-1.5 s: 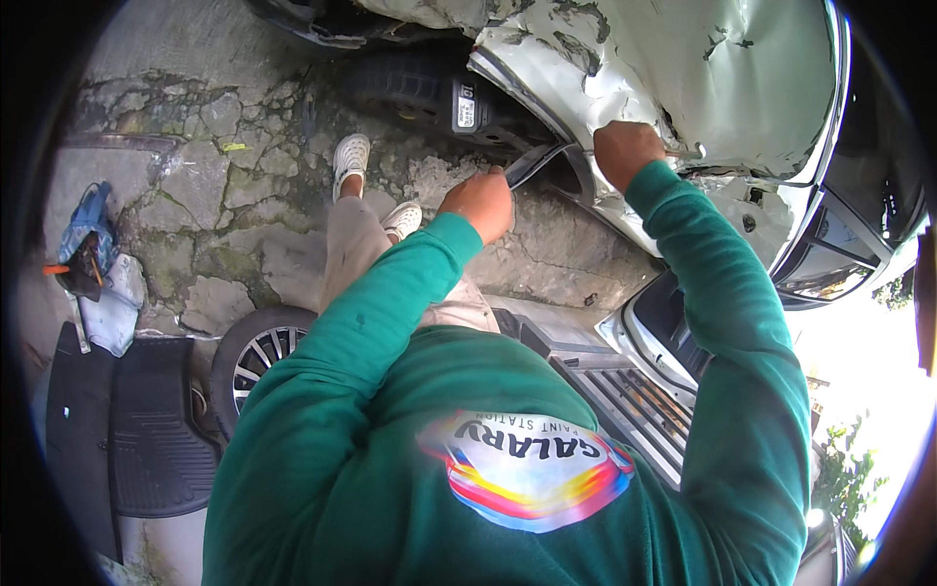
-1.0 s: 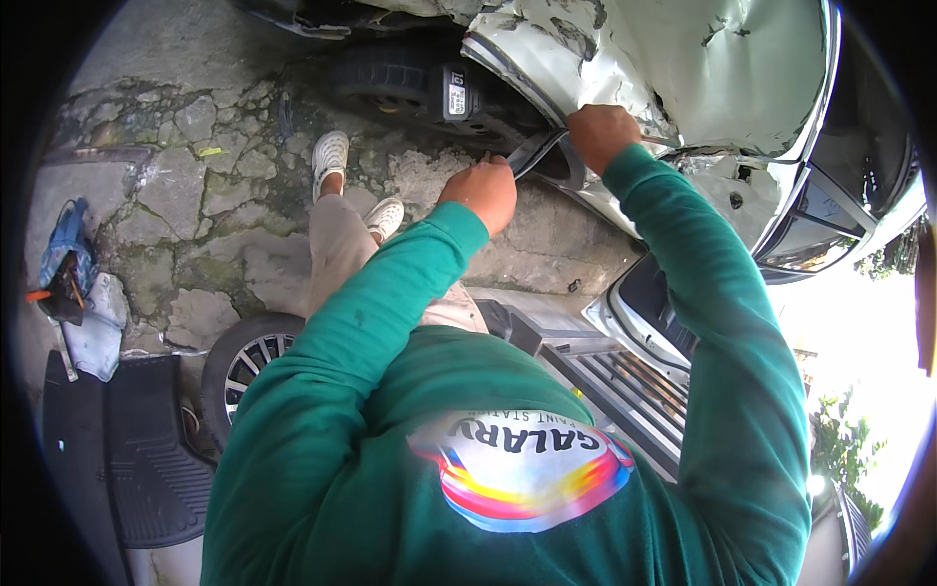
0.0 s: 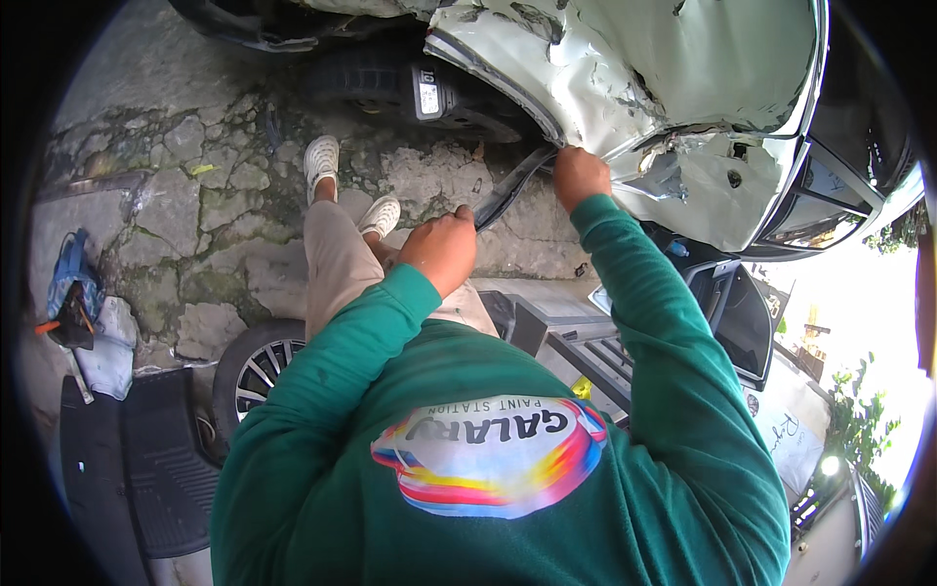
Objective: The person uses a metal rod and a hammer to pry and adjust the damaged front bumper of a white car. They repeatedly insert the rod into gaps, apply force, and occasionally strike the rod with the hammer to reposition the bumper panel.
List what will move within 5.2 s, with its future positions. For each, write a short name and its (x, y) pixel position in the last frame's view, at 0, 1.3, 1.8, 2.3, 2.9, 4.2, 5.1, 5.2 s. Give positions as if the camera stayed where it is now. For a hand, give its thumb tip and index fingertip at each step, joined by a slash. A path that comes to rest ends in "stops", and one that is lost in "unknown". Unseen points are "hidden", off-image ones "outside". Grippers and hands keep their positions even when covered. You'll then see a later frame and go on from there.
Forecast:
black curved wheel arch trim: (489, 209) (509, 147) (531, 160) (536, 169) (532, 175) (520, 213) (479, 208) (495, 192)
forked metal pry rod: hidden (577, 277) (578, 225) (577, 167) (581, 167) hidden (576, 217) (576, 212)
left hand: (456, 238)/(455, 228) (506, 165)/(484, 144) (516, 177)/(501, 170) (519, 186)/(506, 174) (512, 195)/(502, 181) (503, 228)/(500, 217) (462, 228)/(455, 196) (482, 213)/(490, 166)
right hand: (568, 169)/(567, 170) (608, 308)/(594, 292) (628, 203)/(627, 205) (588, 200)/(589, 205) (605, 196)/(608, 200) (579, 207)/(583, 205) (579, 256)/(582, 244) (581, 255)/(585, 236)

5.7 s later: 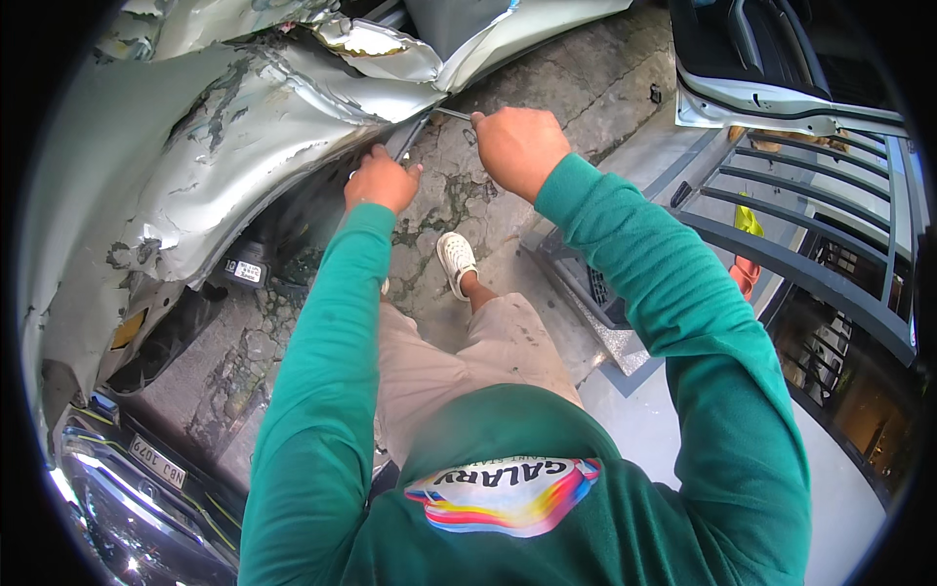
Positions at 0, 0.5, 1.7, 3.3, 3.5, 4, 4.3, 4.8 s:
black curved wheel arch trim: (404, 144) (422, 134) (433, 142) (404, 126) (422, 124) (435, 129) (430, 130) (432, 145)
forked metal pry rod: (458, 114) (437, 115) (460, 108) (521, 209) (478, 120) (448, 108) hidden hidden
left hand: (420, 171)/(375, 155) (416, 166)/(398, 145) (432, 182)/(414, 156) (409, 149)/(389, 142) (419, 150)/(394, 140) (439, 155)/(411, 144) (433, 158)/(405, 146) (425, 171)/(407, 159)
right hand: (492, 139)/(494, 139) (449, 139)/(467, 145) (487, 120)/(495, 111) (546, 231)/(535, 215) (519, 146)/(505, 135) (463, 135)/(465, 131) (462, 122)/(460, 118) (456, 109)/(456, 96)

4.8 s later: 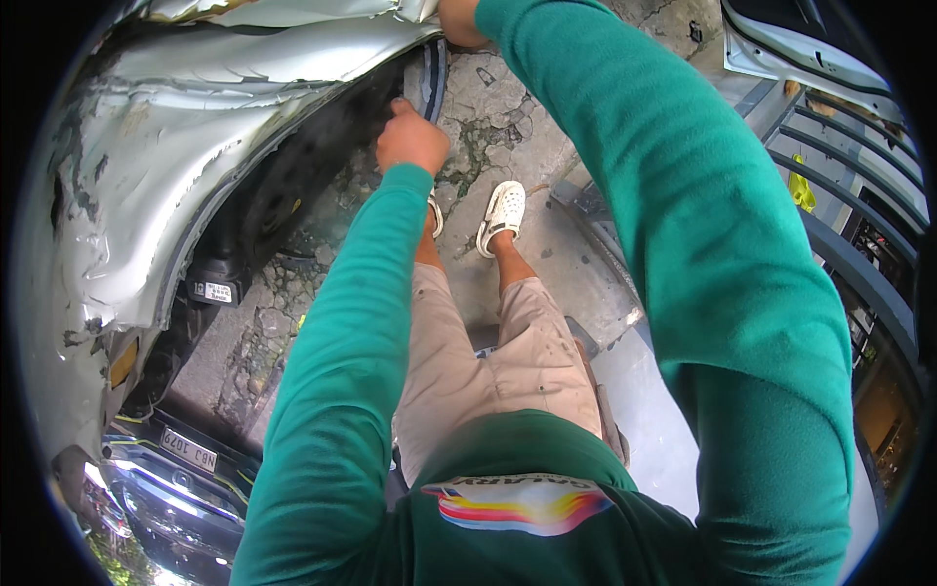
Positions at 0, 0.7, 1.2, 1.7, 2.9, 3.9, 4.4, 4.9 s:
black curved wheel arch trim: (429, 94) (422, 114) (399, 94) (372, 221) (420, 187) (375, 200) (241, 405) (378, 562)
forked metal pry rod: hidden hidden (468, 45) (452, 49) hidden (632, 321) (548, 318) hidden
left hand: (422, 127)/(398, 114) (433, 146)/(399, 126) (435, 104)/(379, 87) (428, 94)/(406, 82) (437, 200)/(406, 177) (432, 290)/(425, 246) (256, 542)/(261, 493) outside/(365, 585)
right hand: (456, 46)/(455, 29) (462, 13)/(463, 12) (491, 68)/(479, 55) (443, 99)/(440, 81) outside (650, 348)/(634, 318) (625, 358)/(588, 335) (463, 404)/(451, 379)

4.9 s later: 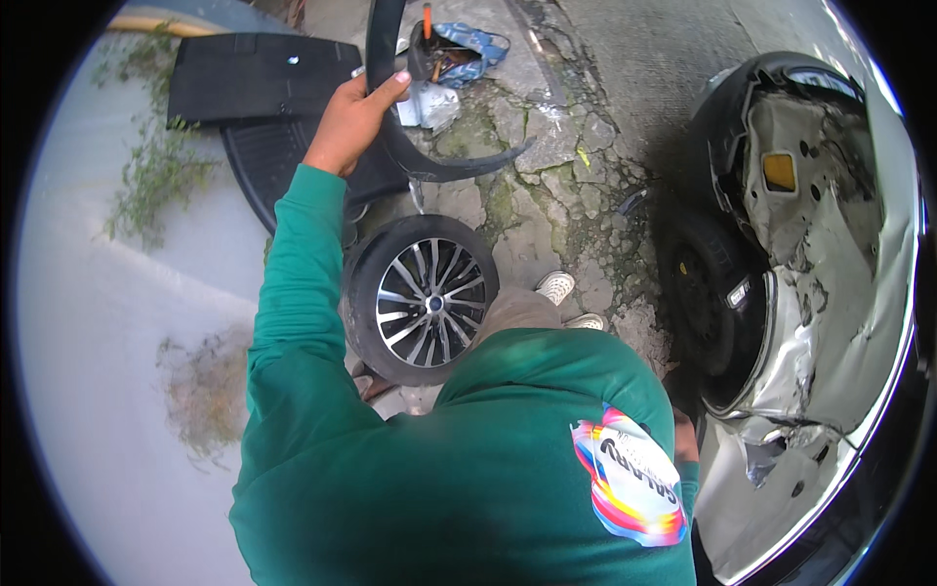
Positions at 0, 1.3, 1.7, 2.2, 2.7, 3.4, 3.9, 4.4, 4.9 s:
black curved wheel arch trim: (387, 103) (444, 94) (444, 94) (444, 94) hidden hidden hidden hidden hidden
forked metal pry rod: hidden (621, 422) (600, 434) hidden hidden hidden (701, 379) (774, 480) (826, 488)
left hand: (406, 80)/(407, 77) (506, 217)/(494, 209) (499, 167)/(487, 150) (499, 193)/(493, 186) (548, 193)/(543, 185) (598, 264)/(626, 243) (696, 368)/(707, 365) (835, 418)/(849, 425) (855, 441)/(865, 444)
right hand: (663, 419)/(657, 405) (620, 452)/(616, 433) (590, 458)/(595, 442) (601, 435)/(592, 442) (639, 118)/(643, 110) (680, 313)/(672, 299) (693, 401)/(698, 387) (749, 497)/(755, 489) (802, 505)/(810, 497)

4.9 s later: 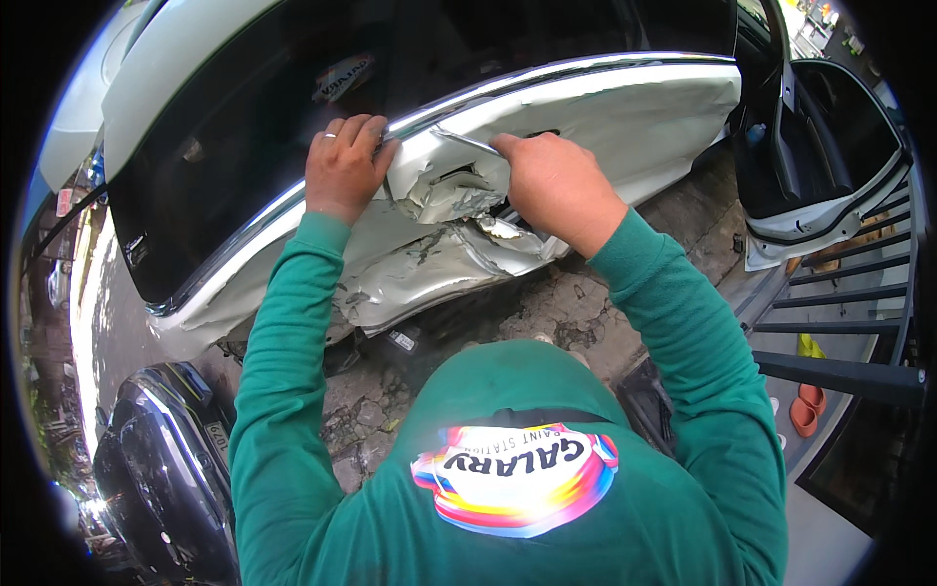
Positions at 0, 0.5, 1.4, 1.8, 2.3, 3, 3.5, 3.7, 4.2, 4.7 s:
forked metal pry rod: (473, 142) (458, 142) (450, 146) (444, 144) (453, 145) (608, 341) (591, 334) (587, 353) (573, 366) (439, 373)
left hand: (392, 142)/(380, 118) (388, 142)/(383, 122) (389, 138)/(384, 121) (387, 136)/(384, 117) (385, 137)/(383, 118) (402, 215)/(398, 190) (446, 312)/(444, 308) (457, 307)/(455, 294) (433, 359)/(432, 348) (419, 432)/(414, 416)
right hand: (524, 171)/(510, 155) (507, 186)/(493, 162) (496, 191)/(478, 158) (483, 191)/(477, 172) (490, 184)/(480, 162) (626, 354)/(622, 348) (613, 350)/(608, 346) (605, 367)/(598, 363) (595, 377)/(593, 374) (473, 370)/(471, 368)

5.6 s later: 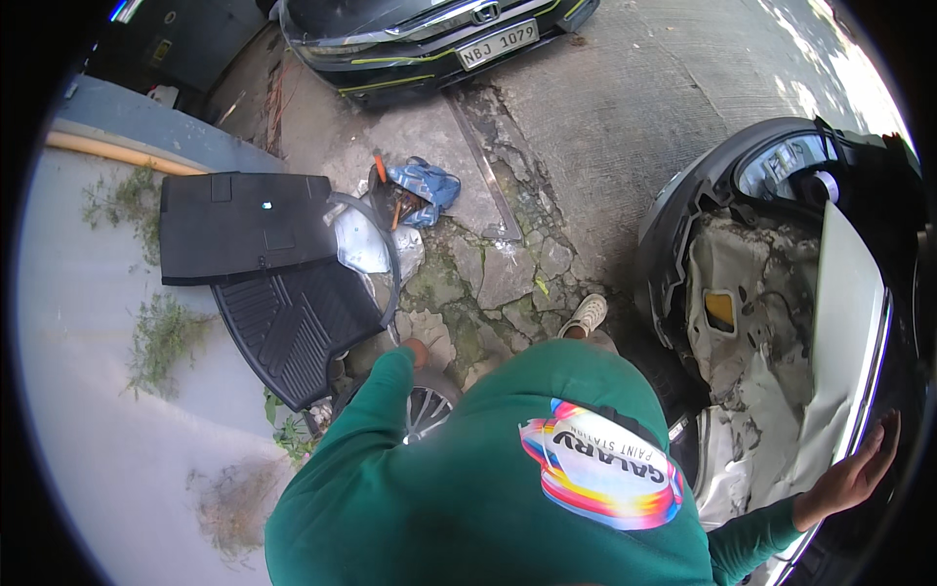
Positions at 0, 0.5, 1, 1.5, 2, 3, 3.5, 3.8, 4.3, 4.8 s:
forked metal pry rod: (580, 316) (526, 222) (749, 145) (758, 165) hidden hidden hidden hidden hidden hidden
orange-handled sledgehammer: (382, 171) (382, 171) (382, 171) (382, 171) (382, 171) (382, 171) (400, 171) (406, 177) (413, 189) (480, 230)
thick steel chisel rod: hidden hidden hidden hidden hidden hidden hidden hidden (431, 204) (388, 268)
left hand: (416, 367)/(411, 365) (511, 237)/(514, 235) (740, 151)/(738, 157) (753, 181)/(748, 162) (634, 160)/(628, 150) (420, 237)/(417, 242) (450, 213)/(450, 217) (438, 194)/(439, 194) (444, 211)/(444, 207) (386, 285)/(388, 290)
right hand: (881, 427)/(892, 410) (849, 246)/(864, 232) (854, 246)/(866, 253) (857, 252)/(865, 261) (867, 254)/(871, 257) (496, 194)/(499, 189) (410, 159)/(410, 156) (416, 166)/(420, 165) (419, 185)/(428, 186) (470, 236)/(474, 240)

